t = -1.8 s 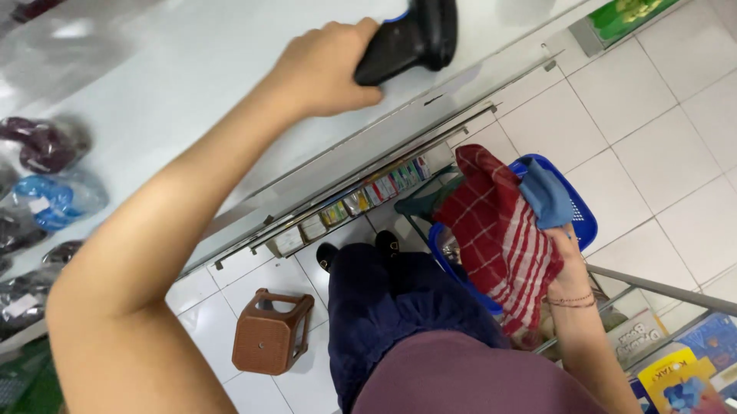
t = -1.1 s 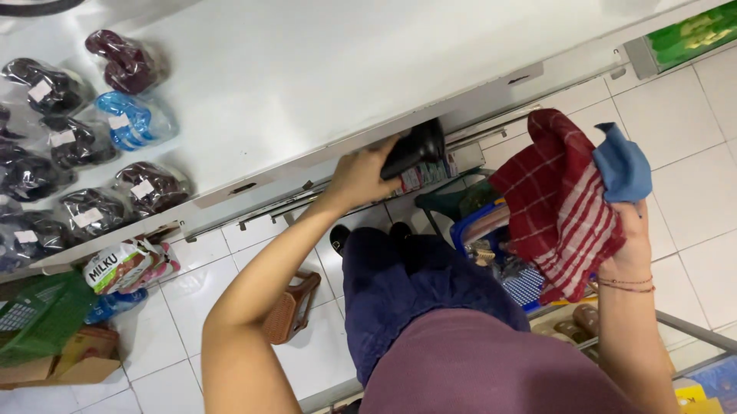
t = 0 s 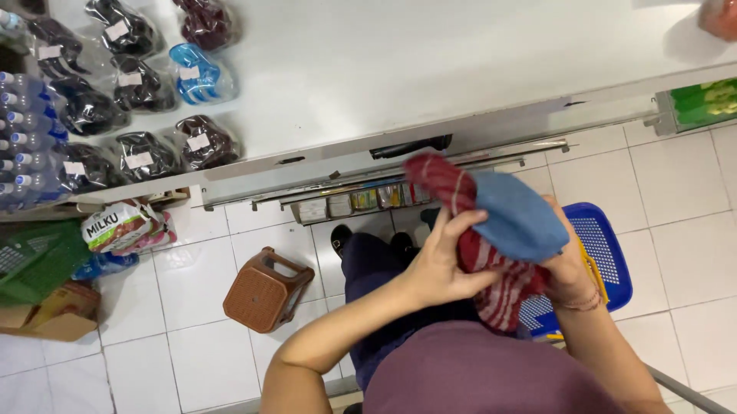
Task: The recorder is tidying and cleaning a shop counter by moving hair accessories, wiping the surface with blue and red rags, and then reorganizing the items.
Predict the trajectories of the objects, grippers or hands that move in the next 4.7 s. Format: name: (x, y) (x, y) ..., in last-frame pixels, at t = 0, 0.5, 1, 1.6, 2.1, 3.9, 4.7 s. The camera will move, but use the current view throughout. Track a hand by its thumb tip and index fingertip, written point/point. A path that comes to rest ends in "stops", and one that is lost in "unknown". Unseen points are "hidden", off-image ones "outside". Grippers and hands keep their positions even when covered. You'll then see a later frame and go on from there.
red checked rag: (489, 253) (633, 163) (638, 102) (644, 26) stops
blue rag: (518, 216) (567, 241) (610, 262) (434, 96) (359, 67) outside outside
left hand: (494, 277)/(478, 213) (567, 80)/(557, 5) unknown
right hand: (545, 251)/(536, 190) (664, 260)/(629, 229) (629, 286)/(618, 264) (558, 24)/(539, 9) (410, 96)/(373, 66) (490, 16)/(456, 0) outside

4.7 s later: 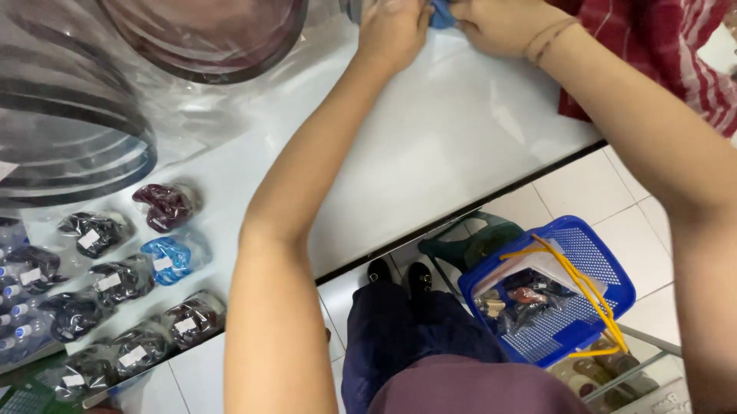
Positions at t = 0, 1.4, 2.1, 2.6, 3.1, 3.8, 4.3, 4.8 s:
blue rag: (440, 14) (253, 84) (351, 202) (376, 220) (536, 121) (350, 215) (272, 296) (207, 341)
left hand: (436, 19)/(428, 20) (219, 72)/(226, 78) (319, 231)/(313, 235) (357, 251)/(375, 226) (488, 164)/(501, 133) (323, 269)/(329, 244) (240, 319)/(241, 320) (174, 356)/(178, 352)
right hand: (462, 25)/(454, 21) (273, 98)/(279, 96) (416, 202)/(407, 205) (442, 228)/(410, 221) (533, 165)/(524, 141) (369, 233)/(355, 219) (287, 304)/(264, 294) (229, 394)/(193, 404)

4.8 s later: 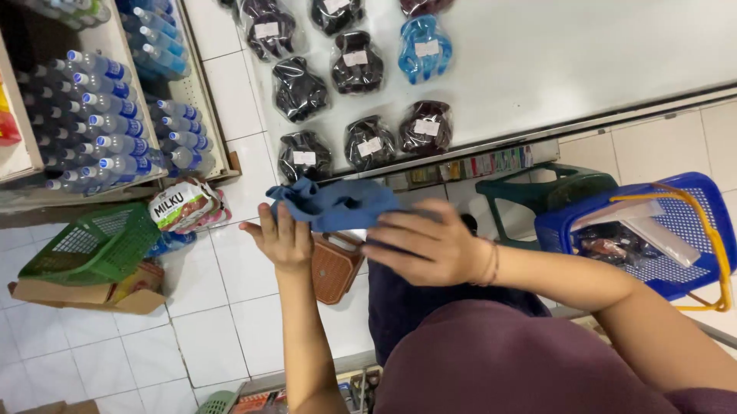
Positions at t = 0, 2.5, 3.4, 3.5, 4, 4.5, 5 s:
red checked rag: hidden outside outside outside (644, 17) outside outside
blue rag: (336, 205) (467, 160) stops
left hand: (300, 211)/(302, 208) outside (599, 75)/(602, 53) (554, 85)/(547, 72) (592, 88)/(602, 41) outside outside
right hand: (391, 244)/(368, 238) outside unknown

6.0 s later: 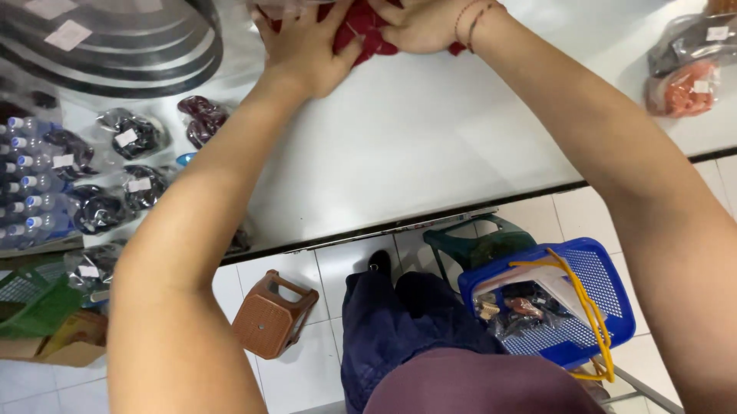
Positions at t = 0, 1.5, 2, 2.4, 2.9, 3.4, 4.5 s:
red checked rag: (366, 29) (536, 133) (389, 185) (375, 209) (474, 212) (341, 232) (174, 271)
wrapped orange hair claw: (684, 89) (684, 89) (684, 89) (684, 89) (684, 89) (684, 89) (151, 201)
left hand: (365, 48)/outside (493, 188)/(538, 177) (346, 221)/(399, 210) (351, 230)/(377, 217) (473, 263)/(503, 236) (338, 254)/(357, 241) (208, 236)/(173, 215)
right hand: (380, 34)/(374, 10) (544, 158)/(553, 148) (418, 208)/(408, 195) (414, 218)/(401, 211) (492, 260)/(487, 220) (490, 247)/(486, 224) (247, 207)/(242, 148)

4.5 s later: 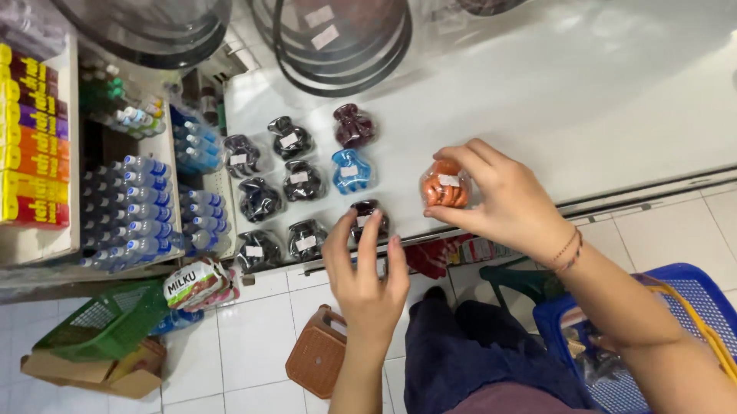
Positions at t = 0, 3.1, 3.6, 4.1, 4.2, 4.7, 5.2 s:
wrapped orange hair claw: (446, 187) (432, 182) (432, 182) (432, 182) (432, 182) hidden hidden
wrapped amber hair claw: hidden (418, 131) (441, 129) (476, 126) (476, 126) hidden hidden
left hand: (390, 237)/(375, 214) (387, 216)/(373, 188) (352, 156)/(358, 121) (479, 290)/(501, 276) (515, 323)/(536, 309) (559, 329)/(566, 322) (555, 320)/(565, 299)
right hand: (432, 212)/(437, 158) (434, 151)/(408, 114) unknown

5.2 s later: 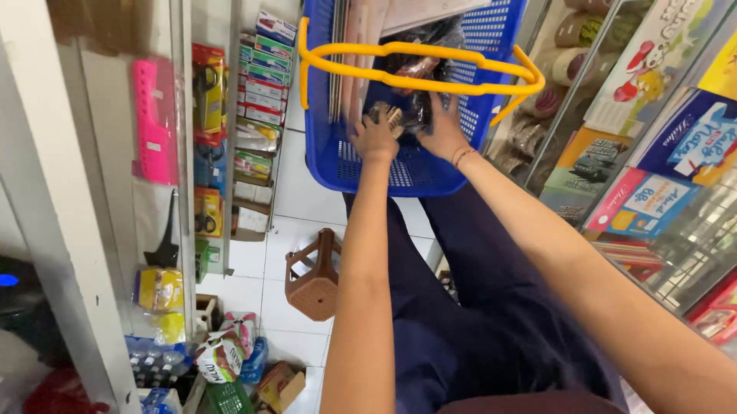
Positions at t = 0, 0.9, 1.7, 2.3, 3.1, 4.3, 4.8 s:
wrapped pink hair claw: hidden hidden hidden hidden (433, 84) outside outside
wrapped dark olive hair claw: hidden hidden hidden hidden (393, 73) outside outside
left hand: (397, 134)/(381, 103) (431, 87)/(426, 71) (415, 55)/(425, 9) (409, 55)/(408, 18) (402, 81)/(389, 56) outside outside
right hand: (416, 134)/(430, 89) (431, 64)/(453, 26) (439, 82)/(442, 69) (426, 67)/(445, 43) (444, 75)/(433, 73) outside outside

